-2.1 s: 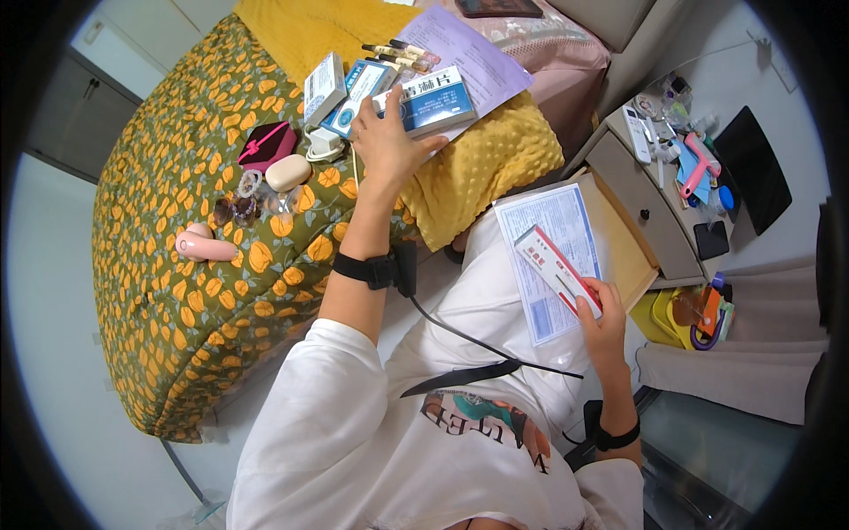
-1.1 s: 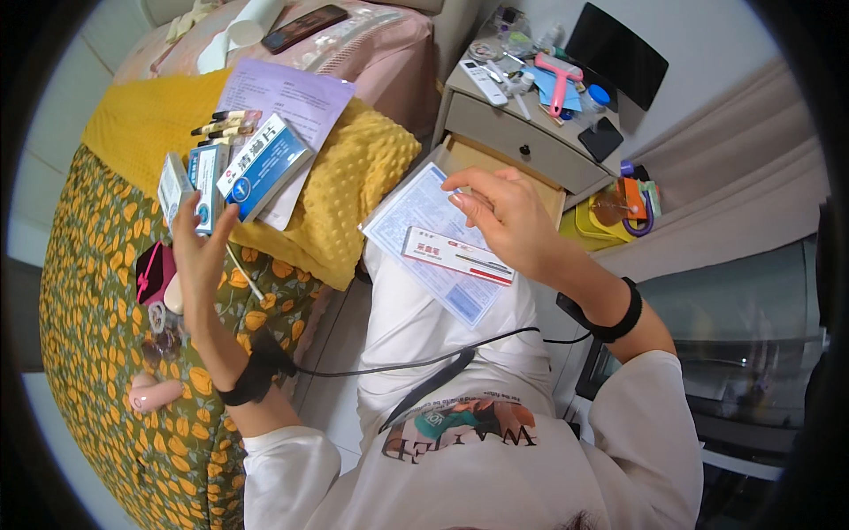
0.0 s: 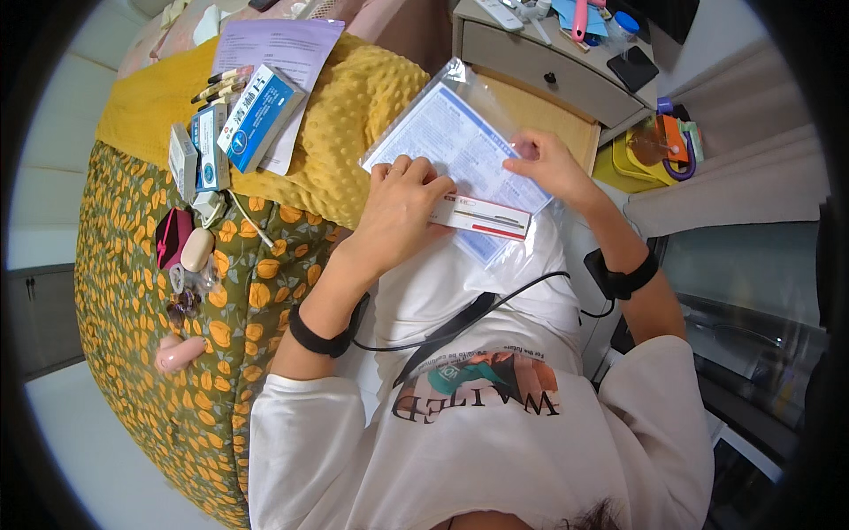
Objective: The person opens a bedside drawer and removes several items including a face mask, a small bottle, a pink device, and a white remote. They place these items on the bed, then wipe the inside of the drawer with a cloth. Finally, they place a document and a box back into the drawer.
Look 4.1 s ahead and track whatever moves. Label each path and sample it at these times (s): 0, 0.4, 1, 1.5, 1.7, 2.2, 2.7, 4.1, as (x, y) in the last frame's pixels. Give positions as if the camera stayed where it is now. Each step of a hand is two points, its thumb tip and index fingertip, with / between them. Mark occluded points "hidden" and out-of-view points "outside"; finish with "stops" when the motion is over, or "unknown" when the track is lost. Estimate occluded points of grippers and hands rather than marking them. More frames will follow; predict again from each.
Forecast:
red and white slim box: (475, 216) (492, 258) (480, 257) stops
printed document in clear plastic sleeve: (454, 162) (506, 123) (519, 150) (521, 161) (520, 163) (521, 166) (519, 170) (509, 169)
left hand: (443, 230)/(449, 194) (455, 271)/(470, 237) (446, 153)/(420, 126) (436, 156)/(432, 160) (439, 159)/(436, 163) (445, 164)/(438, 170) (444, 168)/(438, 172) (431, 165)/(425, 170)
right hand: (508, 162)/(513, 148) (556, 120)/(554, 107) (560, 136)/(561, 121) (560, 145)/(562, 130) (559, 147)/(561, 131) (559, 149)/(559, 134) (554, 152)/(551, 138) (568, 118)/(565, 116)

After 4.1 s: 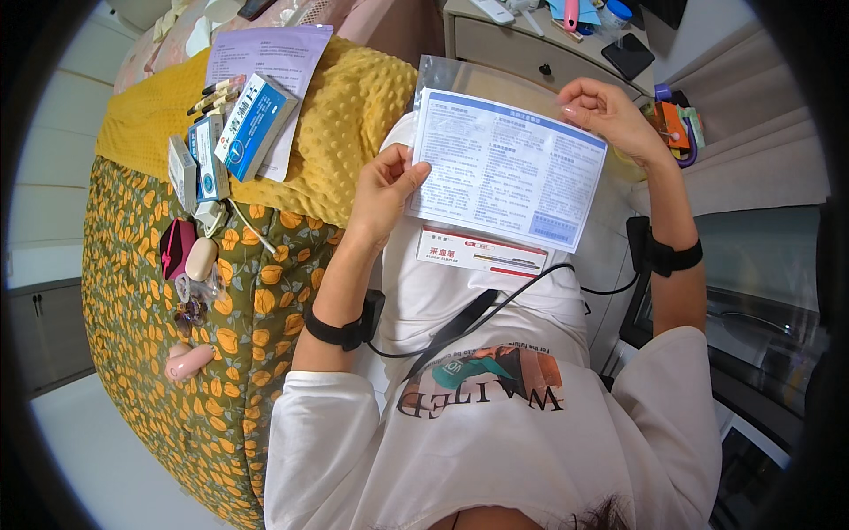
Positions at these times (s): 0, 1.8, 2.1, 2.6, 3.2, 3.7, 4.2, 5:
right hand: (563, 109)/(560, 108) (676, 470)/(705, 445) (688, 505)/(712, 459) outside/(688, 487) outside/(673, 509) (676, 505)/(678, 503) (685, 459)/(673, 479) (674, 473)/(660, 492)

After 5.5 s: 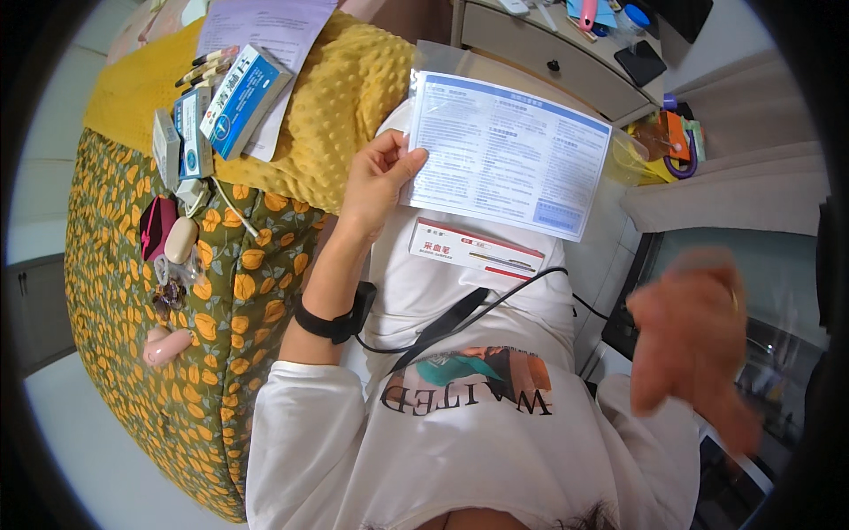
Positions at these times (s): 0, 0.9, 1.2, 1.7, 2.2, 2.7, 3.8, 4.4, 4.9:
red and white slim box: (476, 250) (476, 250) (476, 250) (508, 239) (604, 125) (620, 117) (610, 92) (591, 93) (547, 19)
printed document in clear plastic sleeve: (508, 151) (515, 143) (535, 139) (568, 144) (523, 99) (505, 107) (506, 114) (507, 90) (517, 61)
left hand: (424, 151)/(420, 154) (437, 150)/(435, 153) (452, 161)/(440, 139) (479, 257)/(487, 221) (572, 137)/(585, 103) (587, 131)/(593, 107) (582, 114)/(580, 87) (563, 105)/(565, 84) (539, 36)/(526, 25)
right hand: (627, 382)/(653, 374) (590, 164)/(580, 142) (609, 163)/(603, 142) (603, 169)/(605, 157) (552, 113)/(556, 98) (524, 128)/(540, 106) (534, 104)/(543, 106) (619, 117)/(615, 105) (536, 129)/(549, 116)

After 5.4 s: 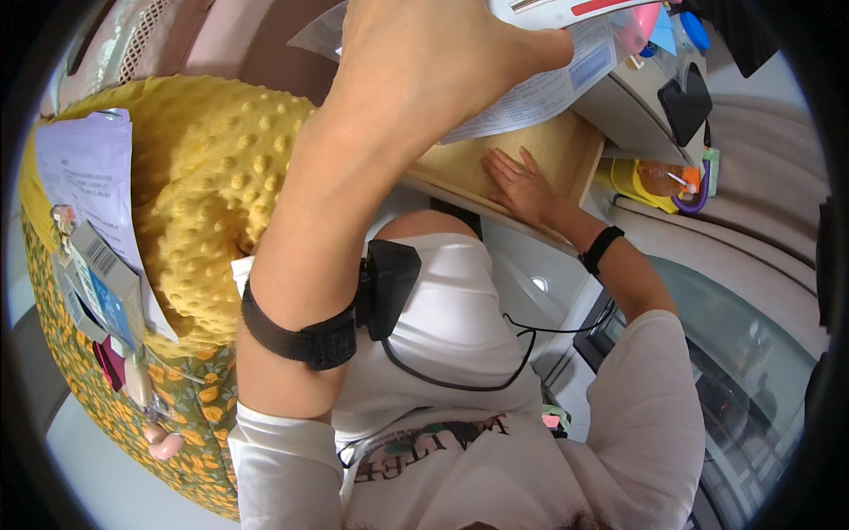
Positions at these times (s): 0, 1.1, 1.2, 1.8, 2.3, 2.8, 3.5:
red and white slim box: (557, 9) outside outside (579, 6) outside outside outside
printed document in clear plastic sleeve: (537, 93) outside outside outside outside outside (506, 62)
left hand: (575, 48)/(522, 4) (524, 26)/outside (526, 31)/outside (543, 55)/(505, 7) (499, 34)/outside (490, 30)/outside (516, 20)/outside
right hand: (494, 194)/(488, 157) (467, 97)/(470, 72) (463, 108)/(463, 83) (431, 155)/(413, 133) (495, 197)/(483, 189) (452, 155)/(455, 170) (559, 157)/(560, 152)

